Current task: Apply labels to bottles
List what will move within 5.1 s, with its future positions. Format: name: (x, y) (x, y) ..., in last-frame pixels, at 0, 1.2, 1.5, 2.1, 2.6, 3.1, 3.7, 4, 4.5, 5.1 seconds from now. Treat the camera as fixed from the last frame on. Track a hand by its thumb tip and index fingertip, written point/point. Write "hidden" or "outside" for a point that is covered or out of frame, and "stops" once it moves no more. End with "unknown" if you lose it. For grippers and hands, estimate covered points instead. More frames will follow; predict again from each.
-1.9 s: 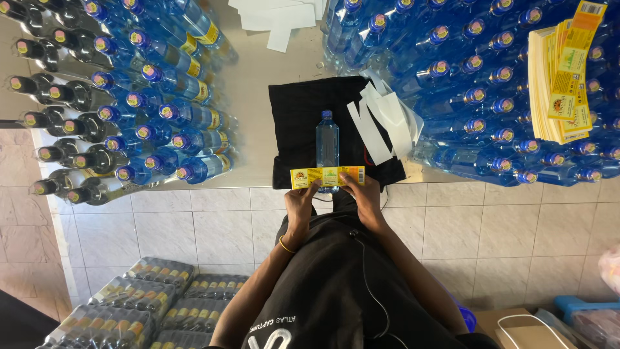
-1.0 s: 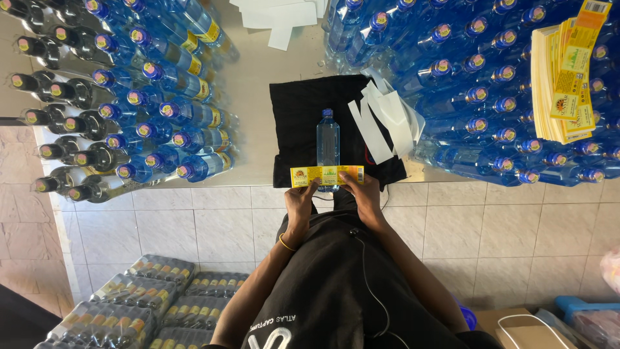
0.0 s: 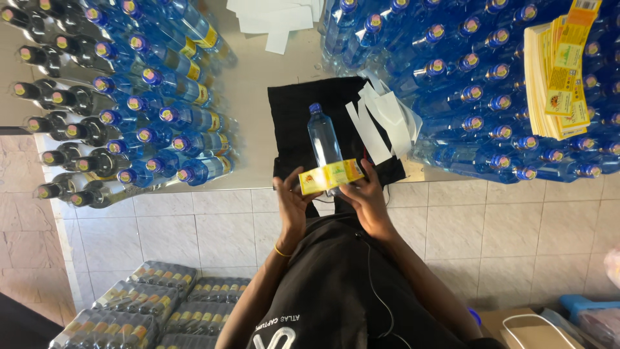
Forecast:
blue plastic bottle: (325, 147) (340, 161) (354, 156) (345, 152) (311, 150) (268, 153) (254, 126) (203, 75) (195, 50) (195, 50)
yellow label: (330, 175) (361, 189) (370, 192) (353, 202) (329, 199) (297, 186) (239, 117) (217, 91) hidden hidden
left hand: (272, 181)/(300, 169) (321, 122)/(321, 107) (340, 178)/(349, 141) (360, 204)/(321, 147) (317, 205)/(295, 155) (278, 187)/(263, 151) (264, 137)/(235, 104) (281, 172)/(247, 146) (299, 162)/(294, 142) (370, 62)/(368, 32)
right hand: (341, 187)/(363, 161) (357, 211)/(359, 165) (392, 219)/(358, 190) (362, 228)/(368, 165) (336, 218)/(345, 167) (296, 206)/(302, 157) (255, 139)/(249, 118) (210, 95)/(218, 74) (297, 103)/(299, 80) (544, 78)/(577, 71)

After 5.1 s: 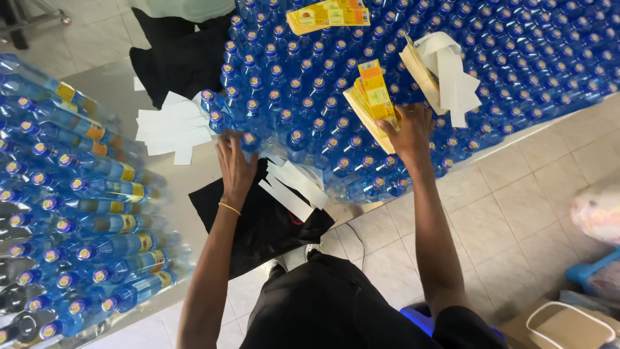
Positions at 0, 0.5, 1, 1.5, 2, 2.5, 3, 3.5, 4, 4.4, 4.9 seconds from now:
blue plastic bottle: (251, 147) (201, 185) (265, 226) (257, 225) stops
yellow label: (376, 92) (390, 87) (283, 190) (249, 219) (251, 227) (268, 229) (272, 229) (258, 234) (264, 222) (277, 223) (351, 195)
white backing strip: hidden hidden hidden hidden hidden hidden hidden hidden hidden (280, 221) (286, 170)
left hand: (257, 151)/(243, 133) (197, 186)/(157, 189) (262, 203)/(241, 203) (218, 219)/(223, 216) (239, 229)/(242, 226) (256, 230)/(260, 227) (263, 232)/(264, 227) (249, 224)/(250, 217) (266, 241)/(260, 218) (265, 216)/(277, 216) (270, 165)/(246, 155)
right hand: (376, 120)/(394, 108) (398, 111)/(408, 105) (300, 206)/(302, 192) (268, 242)/(266, 225) (246, 237)/(239, 215) (258, 227)/(256, 218) (279, 219)/(276, 219) (285, 220)/(282, 204) (278, 222)/(274, 218) (286, 222)/(282, 219) (362, 205)/(362, 195)

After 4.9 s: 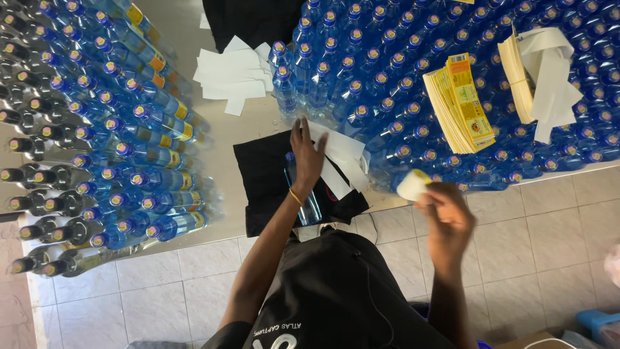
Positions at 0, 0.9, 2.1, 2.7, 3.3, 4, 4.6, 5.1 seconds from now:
blue plastic bottle: (303, 194) (303, 194) (303, 194) (303, 194) (293, 185) (265, 212) (263, 200) (268, 188)
yellow label: (414, 184) (299, 202) (303, 210) (302, 209) (296, 207) (282, 254) (267, 231) (266, 244)
left hand: (325, 133)/(303, 117) (293, 207)/(293, 210) (298, 212)/(296, 219) (297, 212)/(295, 220) (301, 210)/(297, 214) (255, 217)/(252, 166) (246, 173)/(237, 161) (260, 227)/(264, 188)
right hand: (423, 197)/(426, 187) (350, 212)/(329, 201) (314, 207)/(321, 208) (314, 207)/(322, 208) (305, 220)/(320, 199) (313, 204)/(302, 189) (282, 243)/(281, 193) (302, 237)/(277, 197)

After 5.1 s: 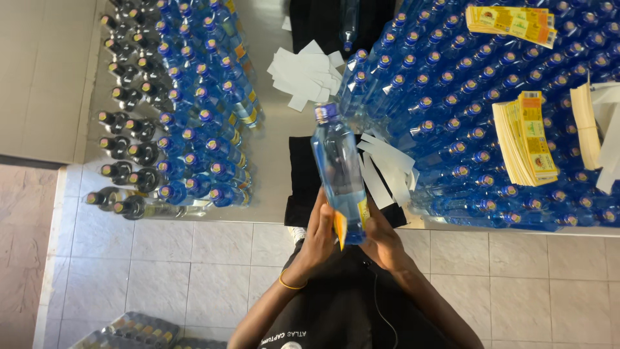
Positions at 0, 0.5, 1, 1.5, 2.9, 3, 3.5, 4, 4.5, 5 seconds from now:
blue plastic bottle: (340, 173) (343, 164) (325, 172) (235, 128) (243, 125) stops
yellow label: (350, 213) (344, 211) (307, 188) (241, 142) hidden hidden (254, 135) stops
blue plastic bottle: hidden hidden hidden hidden (327, 177) (331, 190) (339, 190) stops
yellow label: hidden (527, 137) (527, 137) hidden (554, 123) (506, 134) (372, 165) (353, 180) (353, 189) (360, 199)
left hand: (329, 204)/(334, 173) (344, 212)/(307, 172) (303, 242)/(277, 192) (271, 237)/(262, 207) (330, 158)/(327, 151) (340, 176)/(322, 161) (354, 163)/(350, 141) (343, 175)/(339, 173) (340, 183)/(344, 187) (356, 194)/(358, 190)
right hand: (369, 222)/(347, 183) (350, 225)/(357, 179) (302, 205)/(308, 168) (227, 142)/(237, 115) (553, 147)/(556, 147) (507, 156)/(512, 151) (386, 186)/(382, 177) (351, 191)/(366, 167) (340, 198)/(358, 172) (360, 192)/(358, 182)

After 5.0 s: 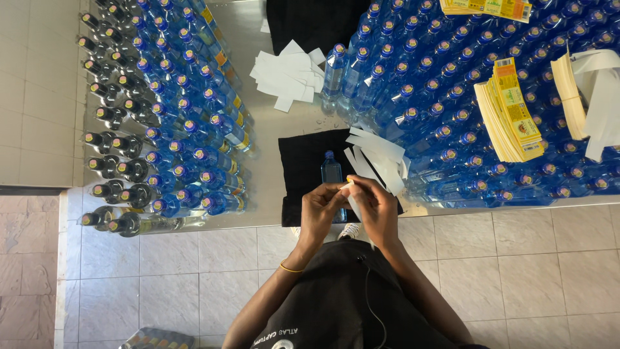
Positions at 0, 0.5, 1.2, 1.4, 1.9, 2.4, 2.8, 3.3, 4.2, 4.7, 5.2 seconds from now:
yellow label: (351, 195) (322, 173) (378, 176) (377, 182) (407, 181) (488, 157) (356, 189) (341, 200) (337, 203) stops
white backing strip: hidden hidden (350, 191) (361, 190) (366, 171) (383, 158) stops
left hand: (349, 189)/(350, 186) (303, 164)/(303, 158) (333, 190)/(343, 185) (374, 201)/(371, 175) (362, 159)/(366, 172) (382, 145)/(365, 138) (341, 188)/(342, 187) (332, 206)/(332, 209) (331, 208)/(326, 218) stops
right hand: (352, 188)/(350, 177) (370, 218)/(368, 213) (384, 180)/(381, 180) (376, 187)/(374, 184) (412, 194)/(411, 185) (457, 200)/(449, 190) (386, 222)/(373, 220) (354, 217)/(355, 209) (343, 209)/(349, 212) stops

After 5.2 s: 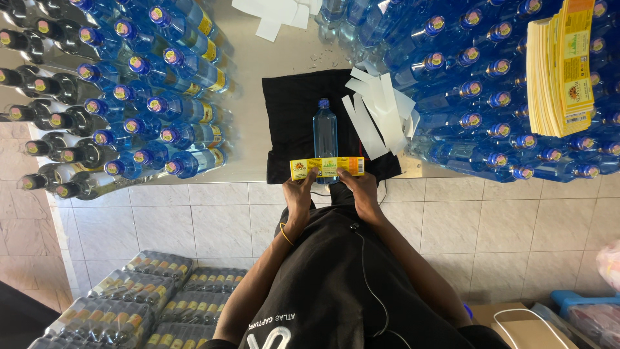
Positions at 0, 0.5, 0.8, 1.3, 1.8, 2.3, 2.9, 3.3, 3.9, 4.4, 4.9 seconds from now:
blue plastic bottle: (325, 141) (325, 141) (326, 140) (320, 150) (344, 176) (315, 151) (319, 138) (310, 134) (305, 146) (221, 101) hidden
yellow label: (327, 168) (326, 168) (326, 166) (326, 200) (365, 225) (338, 183) (330, 185) (309, 195) (297, 185) hidden hidden
left hand: (321, 167)/(316, 177) (321, 167)/(315, 175) (324, 168)/(317, 172) (251, 178)/(274, 134) (361, 166)/(358, 113) (310, 115)/(298, 95) (297, 176)/(314, 139) (303, 191)/(262, 136) (299, 232)/(266, 155) (255, 233)/(225, 184) (283, 163)/(284, 138)
right hand: (335, 169)/(340, 169) (332, 169)/(339, 168) (324, 181)/(352, 158) (349, 213)/(343, 166) (378, 159)/(366, 117) (324, 195)/(342, 144) (349, 203)/(331, 154) (317, 212)/(335, 138) (305, 208)/(295, 154) (215, 118)/(221, 85) (290, 118)/(298, 93)

